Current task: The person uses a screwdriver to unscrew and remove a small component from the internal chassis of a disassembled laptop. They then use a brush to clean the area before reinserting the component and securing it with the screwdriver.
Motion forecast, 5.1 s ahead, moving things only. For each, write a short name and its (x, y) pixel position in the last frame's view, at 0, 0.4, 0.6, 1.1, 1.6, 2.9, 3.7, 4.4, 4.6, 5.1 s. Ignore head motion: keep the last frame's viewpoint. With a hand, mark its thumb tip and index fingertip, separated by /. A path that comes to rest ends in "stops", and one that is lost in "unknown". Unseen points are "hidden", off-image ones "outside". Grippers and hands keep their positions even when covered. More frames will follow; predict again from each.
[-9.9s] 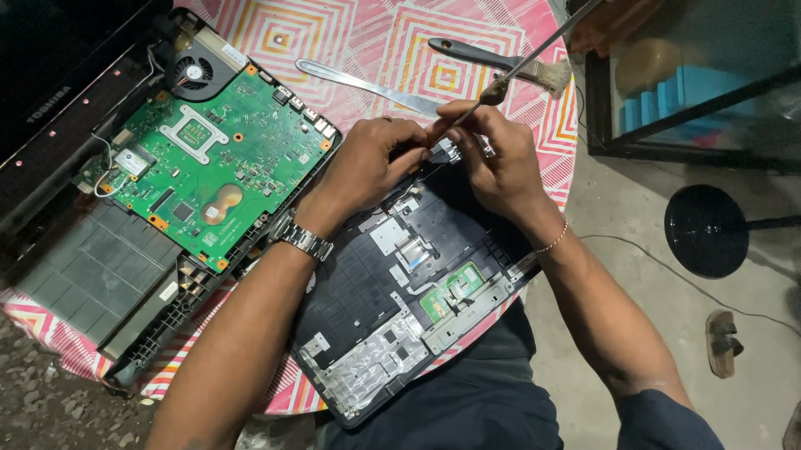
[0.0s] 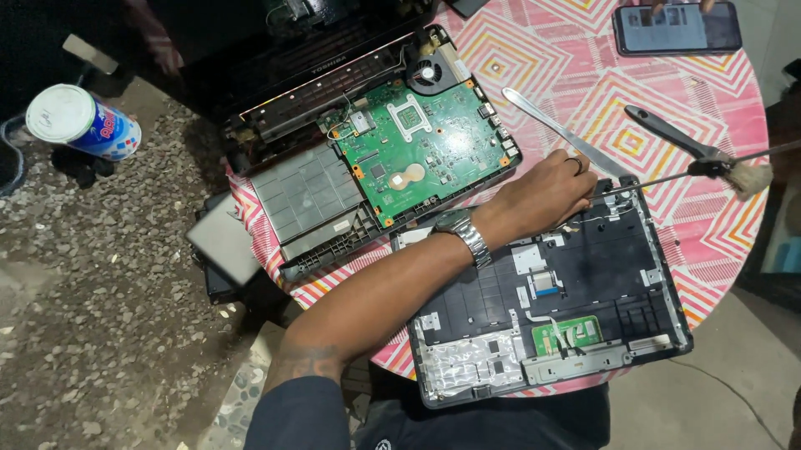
long screwdriver with blue and white handle: hidden hidden hidden outside outside (793, 317) (794, 315) (787, 313) (783, 311) (762, 298)
left hand: (588, 204)/(583, 194) (592, 204)/(580, 190) (594, 206)/(581, 188) (585, 201)/(587, 196) (567, 192)/(592, 197) (702, 314)/(695, 315) (683, 339)/(685, 313) (664, 323)/(664, 316) (634, 311)/(651, 309) (641, 311)/(630, 305)

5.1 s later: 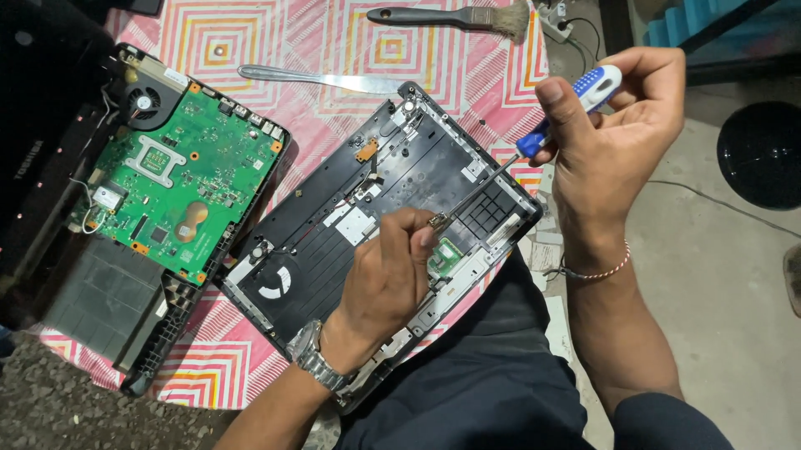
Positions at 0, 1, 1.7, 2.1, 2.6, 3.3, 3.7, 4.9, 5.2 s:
long screwdriver with blue and white handle: (511, 162) (500, 128) (546, 135) (522, 130) (592, 39) (580, 15) (553, 43) (550, 127) (535, 108)
left hand: (424, 237)/(425, 231) (401, 224)/(405, 228) (404, 215)/(414, 226) (388, 210)/(404, 218) (359, 177)/(359, 160) (357, 164)/(355, 160) (350, 157)/(353, 159) (354, 174)/(368, 177) (353, 166)/(366, 167)
right hand: (544, 72)/(610, 73) (432, 239)/(427, 217) (488, 193)/(489, 186) (419, 231)/(420, 207) (495, 118)/(503, 112) (480, 94)/(493, 82) (444, 127)/(461, 123) (407, 157)/(434, 153) (387, 147)/(411, 143)

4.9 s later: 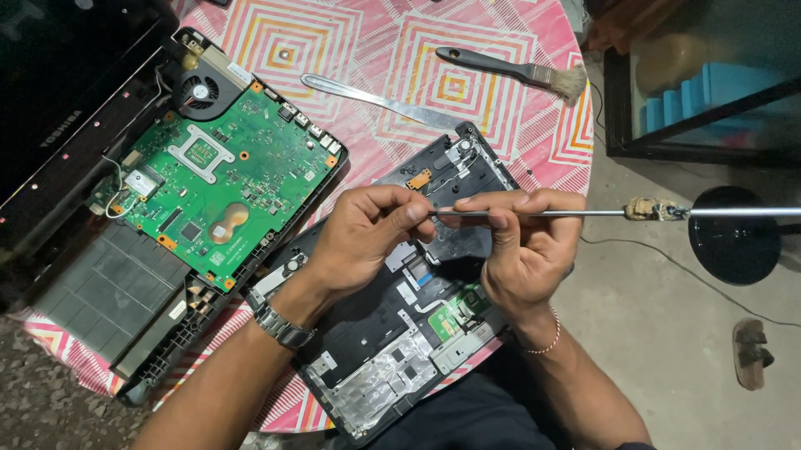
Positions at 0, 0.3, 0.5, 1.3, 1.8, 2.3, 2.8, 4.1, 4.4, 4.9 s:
long screwdriver with blue and white handle: (658, 210) (643, 190) (588, 99) (513, 80) (497, 81) (514, 85) (550, 69) (538, 106) (543, 94) (516, 95)
left hand: (423, 208)/(432, 212) (425, 200)/(433, 202) (406, 183)/(429, 170) (400, 195)/(430, 170) (405, 194)/(427, 166) (408, 187)/(426, 166) (420, 177)/(420, 165) (417, 177)/(419, 171) (415, 179)/(424, 167) (413, 182)/(418, 175)
right hand: (502, 208)/(524, 208) (481, 194)/(501, 194) (459, 152)/(475, 150) (442, 141)/(452, 131) (436, 147)/(447, 139) (442, 142)/(451, 136) (450, 138)/(461, 132) (439, 151)/(452, 144) (449, 142)/(461, 137) (445, 143)/(453, 138)

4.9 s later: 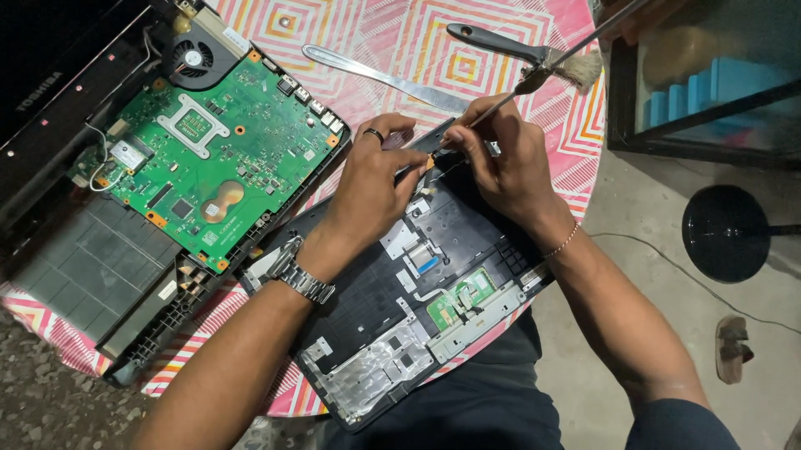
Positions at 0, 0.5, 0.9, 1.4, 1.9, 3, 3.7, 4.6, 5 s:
long screwdriver with blue and white handle: (537, 77) (532, 79) (529, 86) (531, 86) (527, 89) (529, 84) (535, 76) (524, 63) (516, 74)
left hand: (420, 166)/(426, 159) (419, 165)/(425, 160) (418, 167)/(420, 161) (417, 170)/(422, 164) (416, 175)/(424, 164) (415, 174)/(424, 164) (420, 168)/(425, 150) (430, 154)/(433, 153) (435, 156)/(434, 149)
right hand: (457, 126)/(467, 121) (455, 129)/(464, 123) (452, 134)/(461, 129) (456, 131)/(465, 127) (453, 134)/(463, 130) (454, 132)/(463, 126) (452, 130)/(463, 126) (450, 130)/(437, 115) (440, 131)/(452, 129)

